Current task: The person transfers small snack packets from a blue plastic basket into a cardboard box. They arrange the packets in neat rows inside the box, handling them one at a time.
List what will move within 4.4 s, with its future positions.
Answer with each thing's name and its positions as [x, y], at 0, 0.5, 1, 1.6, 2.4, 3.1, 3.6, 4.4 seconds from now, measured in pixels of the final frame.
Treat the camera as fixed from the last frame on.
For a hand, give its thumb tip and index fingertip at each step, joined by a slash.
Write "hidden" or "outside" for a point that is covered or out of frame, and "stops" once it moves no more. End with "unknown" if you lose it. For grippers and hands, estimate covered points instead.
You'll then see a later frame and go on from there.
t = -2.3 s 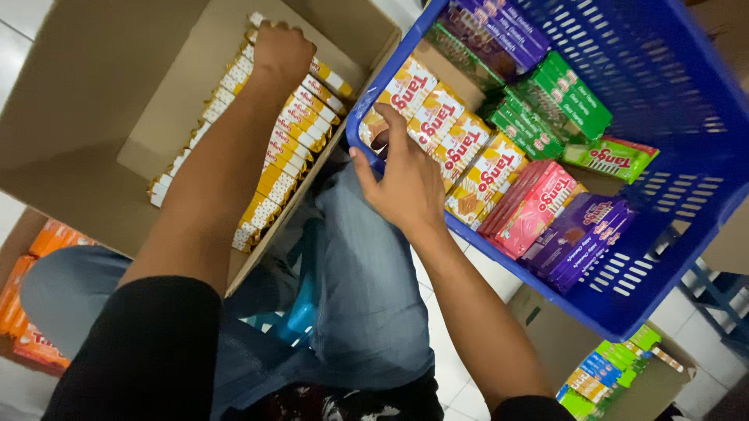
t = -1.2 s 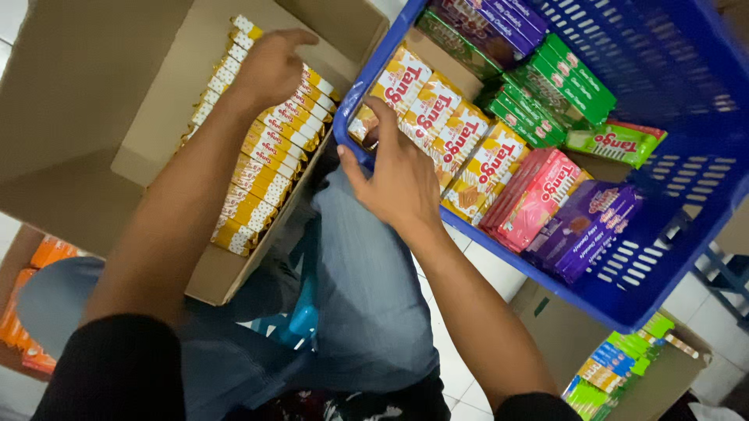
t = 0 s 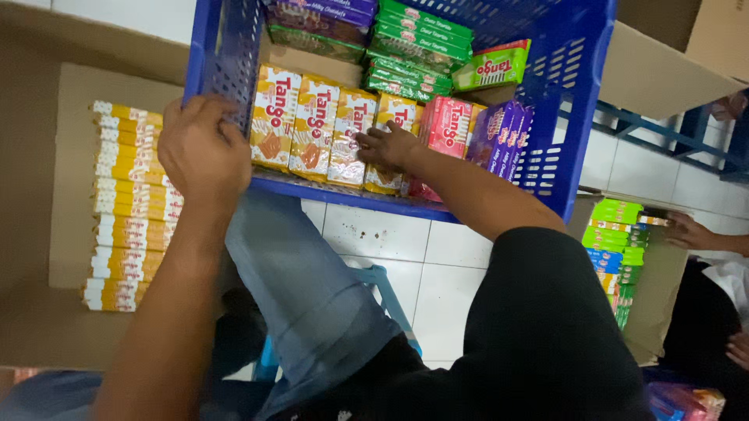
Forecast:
yellow Tango wafer packet: [390, 140] [366, 137] [283, 168] [58, 410] [62, 244] [165, 108] [153, 105] [134, 103]
blue plastic basket: [398, 94] [416, 103] [412, 145] [375, 333] [405, 125] [357, 72] [368, 80] [399, 113]
left hand: [224, 124]/[233, 117] [223, 128]/[236, 123] [202, 172]/[184, 139] [47, 418]/outside [61, 288]/[44, 243] [166, 113]/[187, 106] [172, 122]/[198, 99] [243, 118]/[237, 100]
right hand: [379, 162]/[365, 154] [375, 138]/[368, 120] [309, 153]/[298, 146] outside [250, 216]/[236, 181] [245, 184]/[240, 156] [249, 187]/[242, 160] [289, 158]/[275, 152]

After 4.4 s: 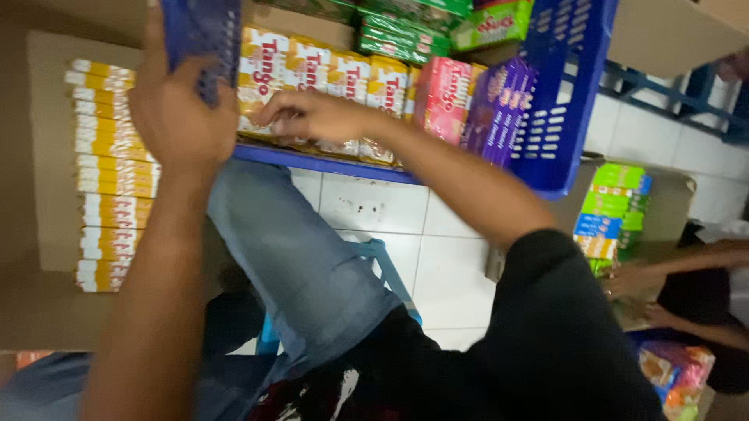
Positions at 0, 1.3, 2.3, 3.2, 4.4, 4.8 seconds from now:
yellow Tango wafer packet: hidden [342, 80] [11, 178] [65, 42] [107, 56] [107, 56]
yellow Tango wafer packet: hidden hidden hidden [267, 78] [267, 78] [295, 92]
blue plastic basket: [392, 76] [392, 68] [372, 133] [344, 16] [362, 17] [387, 52]
left hand: [223, 86]/[215, 66] [212, 89]/[206, 70] outside [90, 40]/[81, 33] [137, 31]/[131, 9] [194, 71]/[194, 61]
right hand: [276, 129]/[261, 123] [369, 88]/[350, 66] [140, 149]/[99, 122] [191, 141]/[186, 104] [200, 142]/[200, 118] [302, 71]/[295, 28]

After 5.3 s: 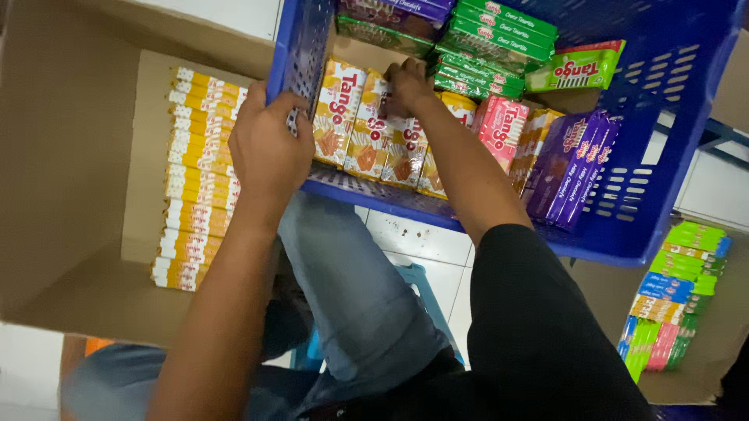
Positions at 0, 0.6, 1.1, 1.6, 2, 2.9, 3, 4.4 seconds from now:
yellow Tango wafer packet: [372, 123] [389, 119] [423, 207] [52, 175] [166, 80] [224, 74] [223, 82] [223, 82]
blue plastic basket: [491, 111] [505, 114] [549, 199] [516, 159] [479, 109] [437, 60] [449, 74] [496, 108]
left hand: [299, 117]/[305, 110] [303, 125]/[295, 104] [324, 254]/[349, 205] [36, 190]/[38, 178] [160, 79]/[165, 72] [227, 86]/[235, 67] [214, 70]/[233, 42] [321, 123]/[315, 129]
right hand: [381, 115]/[387, 79] [413, 118]/[402, 89] [476, 184]/[491, 152] [282, 204]/[298, 125] [275, 186]/[291, 124] [274, 169]/[290, 123] [277, 171]/[304, 149] [356, 116]/[348, 111]

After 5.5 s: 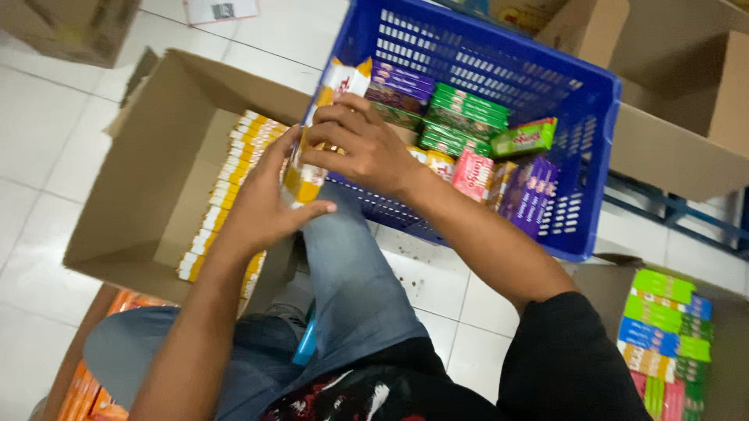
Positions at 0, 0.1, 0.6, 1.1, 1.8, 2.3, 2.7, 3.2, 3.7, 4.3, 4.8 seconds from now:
yellow Tango wafer packet: [328, 129] [302, 142] [203, 173] [249, 110] [282, 118] [279, 113] [284, 121] stops
blue plastic basket: [468, 129] [468, 129] [447, 128] [434, 108] [418, 97] stops
left hand: [332, 211]/[298, 128] [314, 212]/[283, 144] [195, 198]/[198, 186] [227, 113]/[245, 101] [272, 113]/[272, 108] [263, 101]/[272, 97] [274, 113]/[278, 109] [276, 113]/[275, 98] [242, 107]/[228, 89] [259, 116]/[247, 112] [293, 139]/[289, 121]
right hand: [309, 153]/[305, 156] [287, 163]/[276, 166] [295, 185]/[289, 148] [305, 186]/[294, 155] [300, 176]/[293, 155] stops

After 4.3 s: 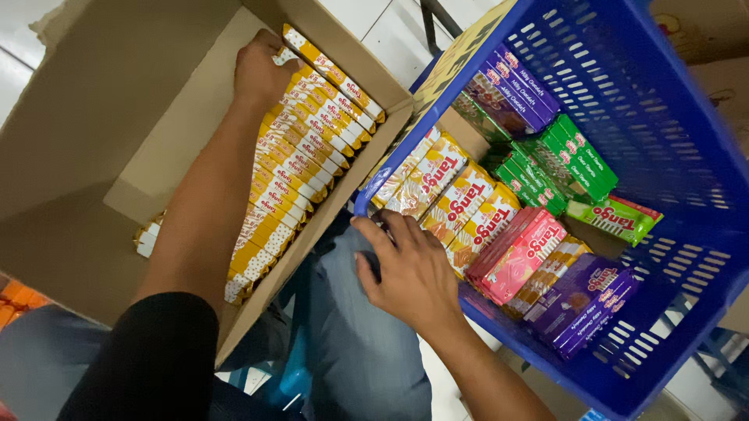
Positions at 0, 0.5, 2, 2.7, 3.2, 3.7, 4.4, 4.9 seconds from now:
blue plastic basket: [559, 196] [565, 204] [577, 289] [563, 241] [533, 203] [534, 215] [544, 225] [558, 268]
left hand: [300, 62]/[283, 50] [342, 128]/[346, 98] [285, 198]/[255, 155] [306, 181]/[310, 142] [309, 144]/[294, 93] [321, 179]/[325, 134] [318, 170]/[327, 132] unknown
right hand: [358, 255]/[355, 222] [359, 258]/[356, 225] [351, 292]/[350, 244] [354, 275]/[350, 223] [356, 260]/[351, 216] [359, 266]/[350, 217] [359, 268]/[342, 216] [355, 272]/[341, 219]

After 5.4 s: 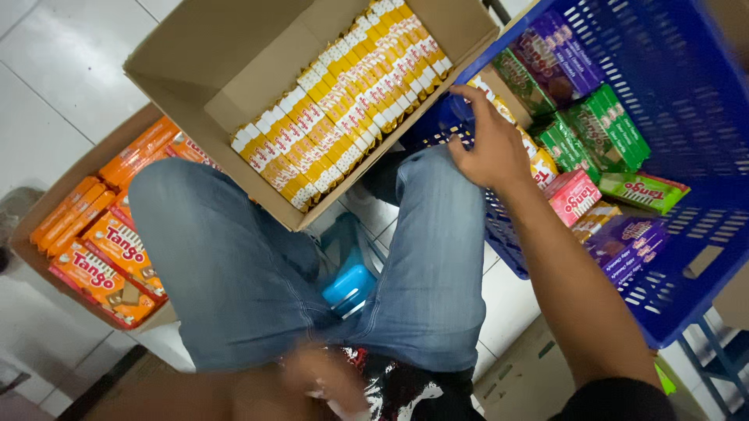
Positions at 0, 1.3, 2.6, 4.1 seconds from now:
large open cardboard box: [310, 76] [306, 80] [309, 82] [360, 90]
blue plastic basket: [603, 164] [585, 151] [604, 176] [604, 176]
right hand: [454, 138]/[453, 86] [448, 131]/[448, 81] [388, 263]/[376, 224] [379, 230]/[375, 227]

